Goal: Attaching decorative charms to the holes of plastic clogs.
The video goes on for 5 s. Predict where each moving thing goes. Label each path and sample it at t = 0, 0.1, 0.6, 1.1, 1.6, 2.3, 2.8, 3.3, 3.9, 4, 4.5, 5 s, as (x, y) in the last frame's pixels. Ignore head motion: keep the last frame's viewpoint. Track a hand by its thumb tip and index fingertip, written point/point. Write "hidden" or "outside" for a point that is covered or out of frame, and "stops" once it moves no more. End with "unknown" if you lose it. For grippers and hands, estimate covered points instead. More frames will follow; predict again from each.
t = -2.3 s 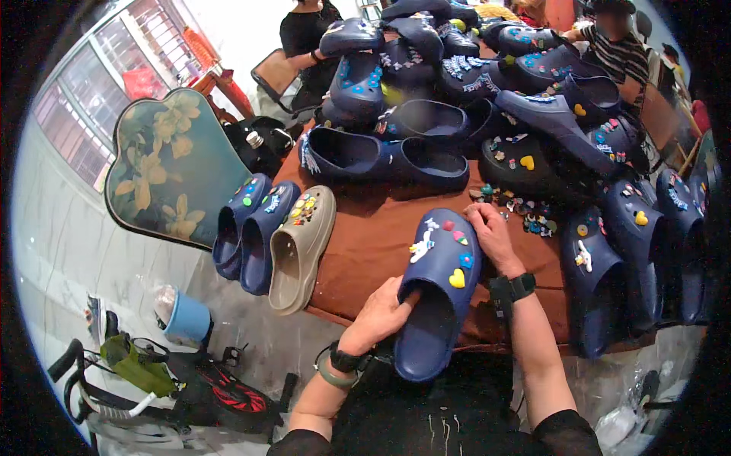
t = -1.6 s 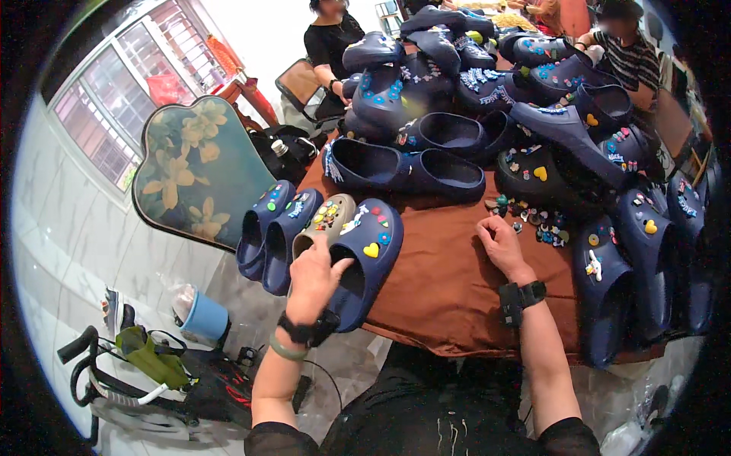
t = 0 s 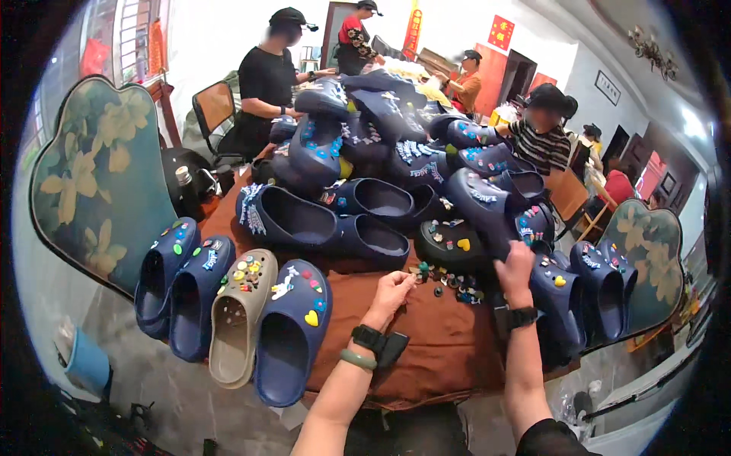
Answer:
navy clog: (484, 214) (494, 218) (430, 249) (418, 317) (418, 321) (415, 325) (426, 331) stops
blue Alice banner charm: (481, 194) (481, 194) (481, 194) (481, 194) (403, 290) (404, 304) hidden hidden (405, 310) stops
left hand: (413, 275)/(415, 280) (415, 275)/(417, 280) (411, 271)/(398, 248) (416, 281)/(410, 280) (420, 290)/(387, 277) (397, 299)/(398, 289) (415, 297)/(406, 302) (399, 287)/(390, 309) (392, 271)/(391, 277) (410, 285)/(399, 278) (406, 284)/(400, 278) (401, 276)/(394, 271)
right hand: (503, 254)/(520, 233) (486, 270)/(500, 252) (432, 315)/(442, 302) (434, 268)/(443, 254) (435, 285)/(436, 256) (430, 283)/(430, 268) (426, 287)/(431, 291) (428, 279)/(436, 293) (434, 275)/(432, 265) (427, 280)/(427, 266) (423, 284)/(421, 264) (424, 286)/(419, 265)

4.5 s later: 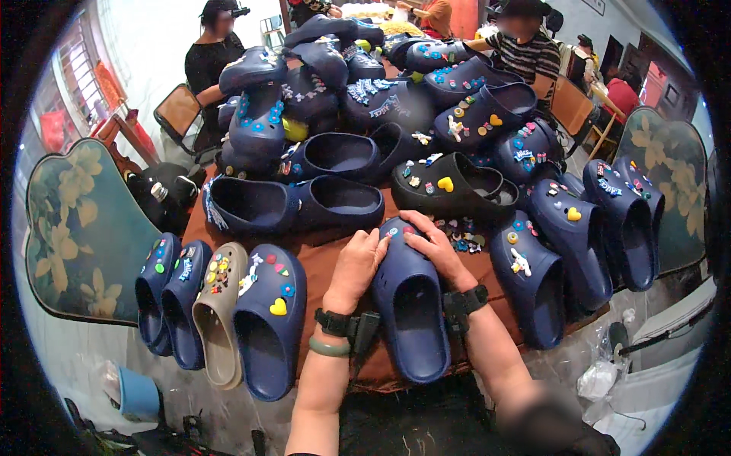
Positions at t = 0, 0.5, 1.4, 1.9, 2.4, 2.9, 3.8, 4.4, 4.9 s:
navy clog: (409, 299) (416, 300) (412, 311) (412, 317) (412, 320) (407, 327) (414, 325) stops
white and blue cartoon dog charm: (425, 247) (425, 247) (425, 247) (425, 247) (425, 247) (425, 247) (425, 247) (449, 256) (439, 231)
blue Alice banner charm: (371, 284) (371, 284) (371, 284) (371, 284) (371, 284) (371, 284) (371, 284) (380, 255) (370, 249)
small red charm: (408, 230) (408, 230) (408, 230) (394, 253) (381, 250) (370, 247) hidden hidden hidden
left hand: (387, 243)/(380, 237) (380, 234)/(375, 229) (364, 232)/(366, 235) (402, 258)/(381, 238) (389, 248)/(382, 241) (362, 227)/(379, 237) (359, 252)/(350, 259) (378, 255)/(375, 252) (379, 239)/(381, 232)
right hand: (407, 239)/(402, 216) (408, 241)/(400, 217) (406, 240)/(391, 229) (404, 238)/(392, 224) (406, 235)/(391, 232) (400, 242)/(391, 238) (461, 235)/(459, 228) (445, 267)/(436, 248) (438, 238)/(430, 231)

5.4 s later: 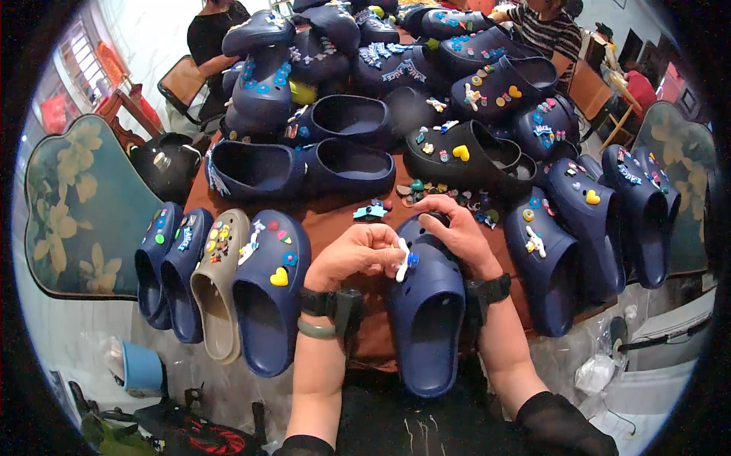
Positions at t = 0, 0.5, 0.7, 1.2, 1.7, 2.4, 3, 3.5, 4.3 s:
white and blue cartoon dog charm: (405, 260) (392, 275) (391, 274) (399, 273) (395, 266) (401, 279) (408, 284) (402, 269) (402, 272)
left hand: (402, 251)/(400, 253) (390, 267)/(386, 277) (387, 267)/(384, 277) (394, 267)/(386, 268) (388, 279)/(397, 267) (384, 303)/(401, 283) (417, 324)/(407, 289) (395, 279)/(394, 265) (355, 218)/(349, 201)

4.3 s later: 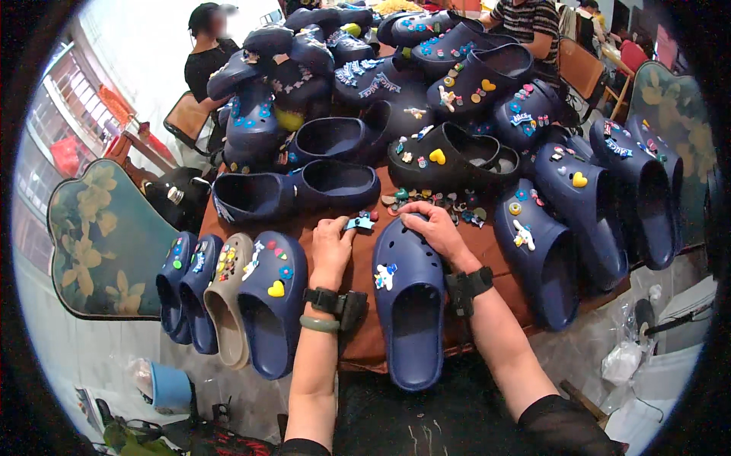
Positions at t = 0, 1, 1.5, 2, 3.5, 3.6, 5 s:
blue Alice banner charm: (360, 222) (427, 210) (432, 254) (429, 249) (425, 253) stops
green semicircle charm: hidden (354, 227) (354, 227) (354, 227) (355, 224) (354, 225) (391, 247)
left hand: (349, 231)/(342, 215) (396, 242)/(395, 216) (404, 255)/(397, 218) (405, 255)/(397, 217) (364, 226)/(354, 221) (362, 225)/(352, 222) (373, 225)/(373, 212)
right hand: (403, 218)/(400, 216) (434, 218)/(427, 207) (446, 256)/(438, 249) (440, 260)/(436, 251) (424, 207)/(424, 212) stops

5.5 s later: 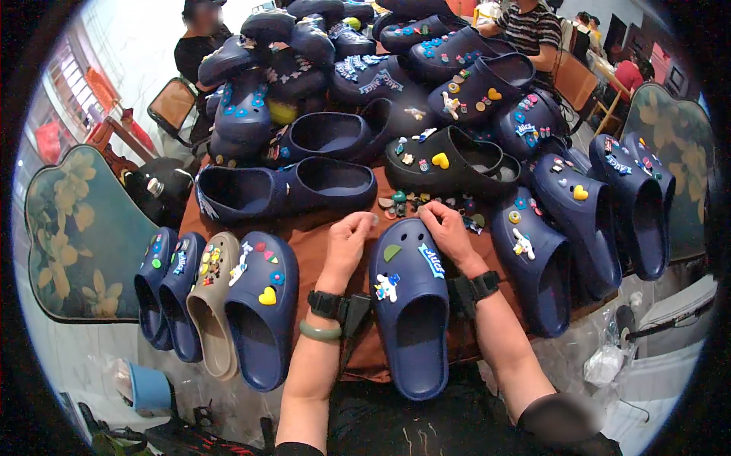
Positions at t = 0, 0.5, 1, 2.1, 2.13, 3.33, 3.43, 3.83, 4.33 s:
navy clog: (409, 307) (413, 307) (415, 307) (414, 310) (414, 310) (426, 308) stops
small round gray-blue charm: (373, 220) (405, 236) (407, 234) hidden hidden hidden hidden hidden hidden
left hand: (373, 220)/(376, 219) (405, 233)/(398, 224) (407, 234)/(401, 224) (402, 228)/(403, 236) (401, 228)/(403, 235) (422, 234)/(409, 220) (422, 233)/(410, 219) (413, 234)/(406, 221) (416, 235)/(410, 225)
right hand: (420, 211)/(419, 214) (420, 211)/(419, 214) (421, 210)/(419, 213) (404, 240)/(403, 221) (405, 238)/(403, 220) (422, 236)/(427, 235) (423, 236)/(428, 236) (422, 233)/(424, 233) (416, 224)/(409, 221)

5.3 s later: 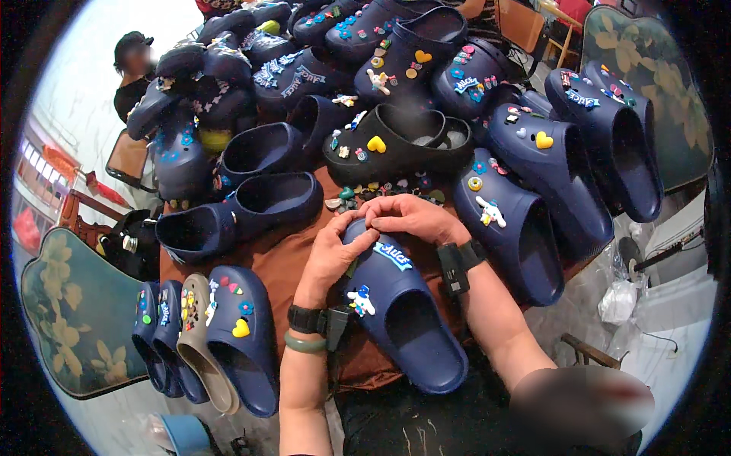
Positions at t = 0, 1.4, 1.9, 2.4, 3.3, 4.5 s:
small red charm: (371, 226) (363, 228) (355, 218) (362, 224) (375, 235) (379, 232)
left hand: (376, 234)/(368, 219) (368, 232)/(362, 216) (341, 215)/(358, 216) (374, 231)/(368, 214) (370, 221)/(373, 216) (357, 243)/(332, 222)
right hand: (373, 225)/(367, 228) (370, 231)/(362, 228) (374, 225)/(363, 229) (379, 237)/(363, 234) (385, 236)/(377, 236) (370, 216)/(362, 215)

